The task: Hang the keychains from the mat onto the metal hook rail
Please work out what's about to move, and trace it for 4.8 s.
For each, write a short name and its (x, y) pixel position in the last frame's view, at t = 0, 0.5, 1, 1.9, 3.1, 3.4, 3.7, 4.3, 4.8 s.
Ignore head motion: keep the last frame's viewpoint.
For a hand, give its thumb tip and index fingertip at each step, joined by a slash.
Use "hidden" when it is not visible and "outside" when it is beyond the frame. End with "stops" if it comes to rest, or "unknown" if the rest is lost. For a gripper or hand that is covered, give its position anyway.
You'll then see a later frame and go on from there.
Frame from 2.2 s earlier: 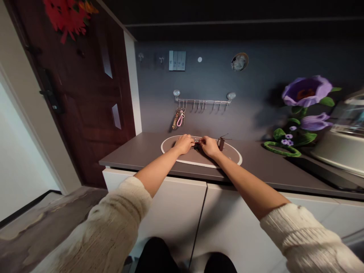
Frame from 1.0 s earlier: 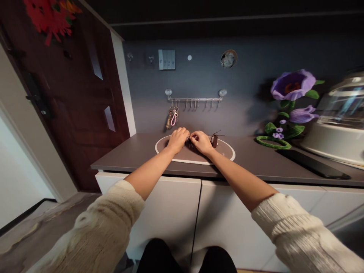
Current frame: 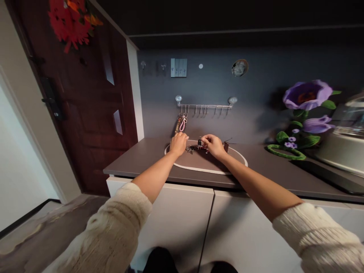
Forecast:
black-headed key: (200, 143) (197, 125) (191, 116) (189, 118) stops
left hand: (187, 137)/(187, 139) (187, 138)/(187, 140) (187, 138)/(187, 141) (186, 138)/(186, 141) (187, 146)/(187, 147) (188, 146)/(188, 148) (189, 145)/(189, 146) (190, 140)/(191, 142) (191, 139)/(192, 142)
right hand: (202, 138)/(202, 141) (199, 121)/(199, 123) (194, 113)/(193, 114) (192, 115)/(190, 115) (199, 146)/(196, 148) (198, 146)/(196, 148) (198, 145)/(197, 148) (197, 144)/(196, 146) (196, 143)/(195, 145)

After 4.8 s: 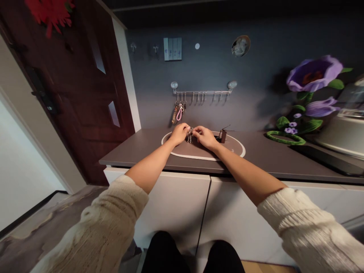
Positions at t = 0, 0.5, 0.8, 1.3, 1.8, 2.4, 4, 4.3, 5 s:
bunch of silver keys: (189, 137) (191, 136) (192, 135) (194, 134) (195, 127) (191, 108) hidden (192, 109) (192, 109)
left hand: (189, 127)/(190, 130) (190, 128)/(191, 130) (191, 129)/(192, 131) (189, 127)/(190, 131) (185, 128)/(186, 131) (186, 129)/(187, 133) (186, 129)/(187, 133) (185, 130)/(187, 132) (187, 136)/(188, 137)
right hand: (193, 132)/(192, 133) (194, 130)/(194, 131) (196, 129)/(196, 131) (197, 129)/(196, 132) (198, 122)/(197, 125) (195, 103)/(195, 105) unknown

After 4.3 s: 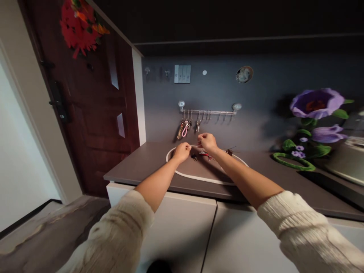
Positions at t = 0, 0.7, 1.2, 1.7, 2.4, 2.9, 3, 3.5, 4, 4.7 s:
bunch of dark keys: (195, 158) (195, 158) (195, 155) (195, 154) (198, 153) (202, 150) (204, 145) (207, 127) (204, 123) (204, 126)
left hand: (190, 147)/(191, 148) (191, 153)/(192, 154) (194, 150)/(194, 152) (194, 147)/(194, 150) (193, 149)/(194, 151) (194, 151)/(195, 154) stops
right hand: (199, 137)/(197, 137) (200, 152)/(198, 154) (197, 151)/(196, 152) (197, 149)/(197, 151) (200, 148)/(200, 149) (205, 144)/(203, 146) (206, 140)/(205, 142) (209, 124)/(208, 126) (206, 118)/(204, 120) (205, 122)/(203, 123)

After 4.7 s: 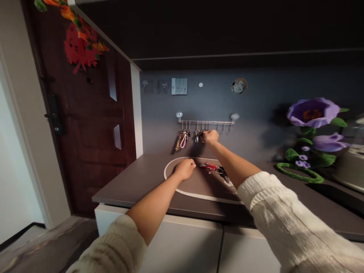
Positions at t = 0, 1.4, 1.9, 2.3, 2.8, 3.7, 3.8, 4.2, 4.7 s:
left hand: (195, 165)/(195, 168) (197, 161)/(200, 162) (197, 166)/(199, 167) (196, 164)/(198, 165) (197, 160)/(200, 160) (202, 158)/(204, 157) (203, 159)/(205, 158) (205, 160)/(206, 159) (201, 157)/(201, 162)
right hand: (203, 132)/(201, 134) (208, 164)/(207, 167) (208, 165)/(206, 167) (208, 164)/(206, 167) (208, 166)/(207, 168) (207, 161)/(205, 162) (207, 161)/(205, 162) (207, 161)/(206, 163) (210, 159)/(209, 161)

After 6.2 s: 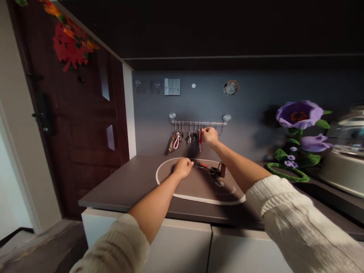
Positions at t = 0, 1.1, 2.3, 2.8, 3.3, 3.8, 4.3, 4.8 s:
left hand: (193, 163)/(191, 168) (192, 162)/(191, 167) (190, 165)/(195, 164) (191, 164)/(194, 165) (188, 161)/(191, 160) (190, 160)/(194, 159) stops

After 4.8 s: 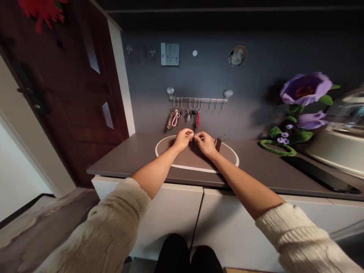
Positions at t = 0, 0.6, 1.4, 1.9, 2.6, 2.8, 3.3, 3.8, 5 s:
small metal key on a ring: (194, 139) (202, 128) (204, 110) (204, 115) (202, 115) stops
left hand: (192, 134)/(194, 134) (192, 135)/(194, 138) (195, 137)/(196, 142) (195, 137)/(196, 142) (192, 137)/(193, 141) (190, 136)/(191, 140) (189, 137)/(190, 139) (193, 140)/(194, 141) (197, 143)/(198, 145)
right hand: (196, 136)/(196, 138) (202, 124)/(201, 126) (205, 107)/(204, 106) (203, 110)/(204, 110) (202, 116)/(202, 115) (201, 123)/(201, 124) (203, 137)/(201, 138) (210, 145)/(206, 145) (210, 147)/(209, 149)

